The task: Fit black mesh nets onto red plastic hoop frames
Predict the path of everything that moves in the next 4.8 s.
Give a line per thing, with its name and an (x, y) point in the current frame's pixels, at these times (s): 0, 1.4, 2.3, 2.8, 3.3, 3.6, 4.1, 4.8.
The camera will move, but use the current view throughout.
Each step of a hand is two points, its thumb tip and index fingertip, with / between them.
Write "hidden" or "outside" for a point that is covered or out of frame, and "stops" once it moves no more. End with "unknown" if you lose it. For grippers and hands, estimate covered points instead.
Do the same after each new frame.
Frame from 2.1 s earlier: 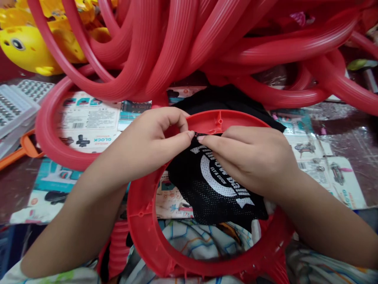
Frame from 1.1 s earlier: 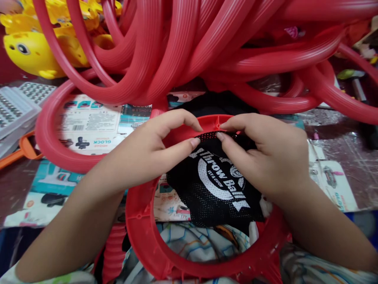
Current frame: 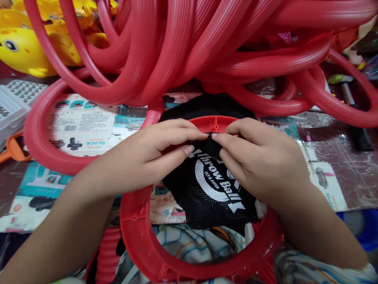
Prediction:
red plastic hoop frame: (202, 200) (200, 200) (205, 206) (213, 211) hidden hidden hidden hidden
left hand: (193, 145)/(213, 138) (194, 148)/(212, 145) (199, 154)/(209, 125) (222, 136)/(219, 121) unknown
right hand: (224, 139)/(219, 145) (247, 131)/(232, 135) (232, 134)/(218, 137) (243, 128)/(237, 125) unknown

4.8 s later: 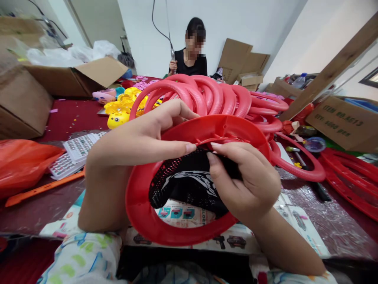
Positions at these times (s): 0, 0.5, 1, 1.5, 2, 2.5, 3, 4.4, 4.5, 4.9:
red plastic hoop frame: (198, 181) (205, 191) (207, 196) (206, 198) (207, 202) (204, 200) (203, 205) (191, 184) (186, 188) (186, 191)
black Throw Ball mesh net: (190, 181) (202, 185) (205, 188) (205, 188) (207, 190) (205, 193) (203, 195) (195, 178) (190, 181) (182, 180)
left hand: (195, 145)/(199, 129) (208, 146)/(206, 148) (208, 150)/(202, 156) (203, 150)/(200, 156) (206, 151)/(200, 157) (200, 149)/(194, 157) (200, 158)/(221, 159) (185, 136)/(198, 118) unknown
right hand: (213, 154)/(204, 147) (221, 147)/(214, 152) (220, 147)/(217, 154) (219, 149)/(218, 154) (220, 147)/(221, 155) (237, 149)/(233, 138) (236, 151)/(235, 148) (240, 149)/(239, 133) (238, 149)/(235, 136) (215, 168)/(220, 171)

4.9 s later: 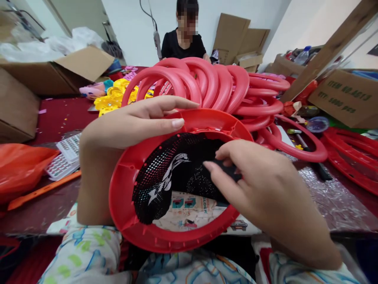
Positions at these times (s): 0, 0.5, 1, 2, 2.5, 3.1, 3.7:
red plastic hoop frame: (182, 181) (183, 179) (186, 182) (186, 185) (186, 185) (185, 186) (184, 189)
black Throw Ball mesh net: (177, 170) (177, 171) (182, 171) (185, 175) (187, 174) (185, 178) (185, 177)
left hand: (185, 122)/(202, 105) (186, 123)/(188, 128) (193, 131)/(184, 138) (193, 130)/(185, 139) (191, 131)/(194, 129) (186, 136)/(207, 137) (186, 139)/(205, 139)
right hand: (211, 155)/(217, 157) (201, 143)/(200, 148) (209, 132)/(207, 134) (210, 140)/(208, 146) (217, 135)/(209, 127) (223, 135)/(217, 122) (222, 131)/(215, 121)

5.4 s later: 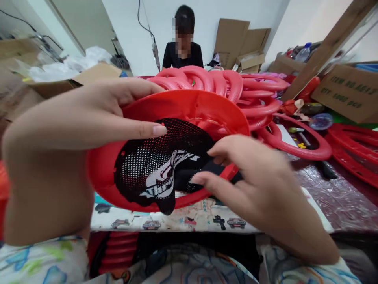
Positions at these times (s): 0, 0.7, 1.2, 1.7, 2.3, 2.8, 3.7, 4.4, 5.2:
red plastic hoop frame: (169, 151) (182, 186) (173, 194) (167, 192) (169, 193) (172, 196) (173, 196) (169, 199) (176, 195)
black Throw Ball mesh net: (164, 163) (174, 185) (168, 195) (164, 192) (166, 192) (169, 193) (171, 194) (164, 200) (168, 196)
left hand: (156, 127)/(163, 90) (169, 152)/(170, 132) (169, 160)/(170, 158) (168, 159)/(164, 166) (166, 160)/(161, 166) (167, 161)/(163, 166) (168, 160)/(165, 166) (167, 158)/(167, 156) (171, 155)/(177, 147)
right hand: (194, 166)/(208, 150) (184, 143)/(181, 148) (172, 159)/(176, 161) (173, 155)/(175, 159) (173, 155)/(178, 160) (182, 156)/(185, 161) (185, 151)/(188, 155) (182, 184)/(190, 168) (182, 170)/(189, 181)

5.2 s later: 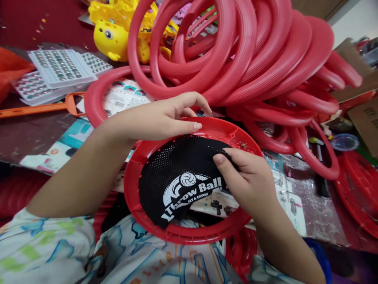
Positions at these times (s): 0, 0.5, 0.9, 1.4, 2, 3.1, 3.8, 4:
red plastic hoop frame: (194, 181) (189, 176) (189, 177) (191, 175) (190, 178) (192, 179) (186, 188) (186, 189)
left hand: (200, 126)/(209, 118) (202, 135)/(194, 138) (201, 129)/(193, 134) (202, 128)/(195, 130) (198, 128)/(191, 133) (202, 132)/(194, 136) (197, 144)/(210, 137) (196, 145)/(209, 136)
right hand: (211, 154)/(211, 168) (217, 146)/(215, 142) (219, 147)/(207, 140) (225, 144)/(210, 140) (220, 142)/(209, 134) (229, 136)/(224, 127) (219, 135)/(213, 127) (217, 136)/(212, 129)

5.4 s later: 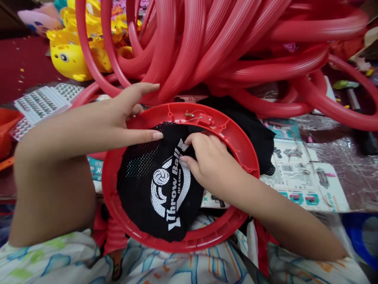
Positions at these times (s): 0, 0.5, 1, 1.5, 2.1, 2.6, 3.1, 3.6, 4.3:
red plastic hoop frame: (181, 177) (184, 181) (180, 175) (177, 173) (188, 173) (189, 175) (189, 177) (185, 176) (179, 174)
black Throw Ball mesh net: (162, 181) (166, 181) (159, 177) (162, 177) (166, 175) (167, 176) stops
left hand: (159, 125)/(160, 89) (174, 118)/(173, 117) (171, 127)/(174, 124) (171, 124)/(169, 124) (173, 115)/(169, 118) (171, 115)/(166, 120) (174, 120)/(166, 122) (174, 118)/(173, 113) (174, 129)/(196, 116)
right hand: (185, 155)/(185, 145) (184, 158)/(188, 135) (169, 154)/(185, 155) (203, 138)/(188, 134) (192, 132)/(190, 134) (188, 133)/(184, 130) (196, 139)/(189, 135) (201, 140)/(187, 136) (212, 126)/(198, 132)

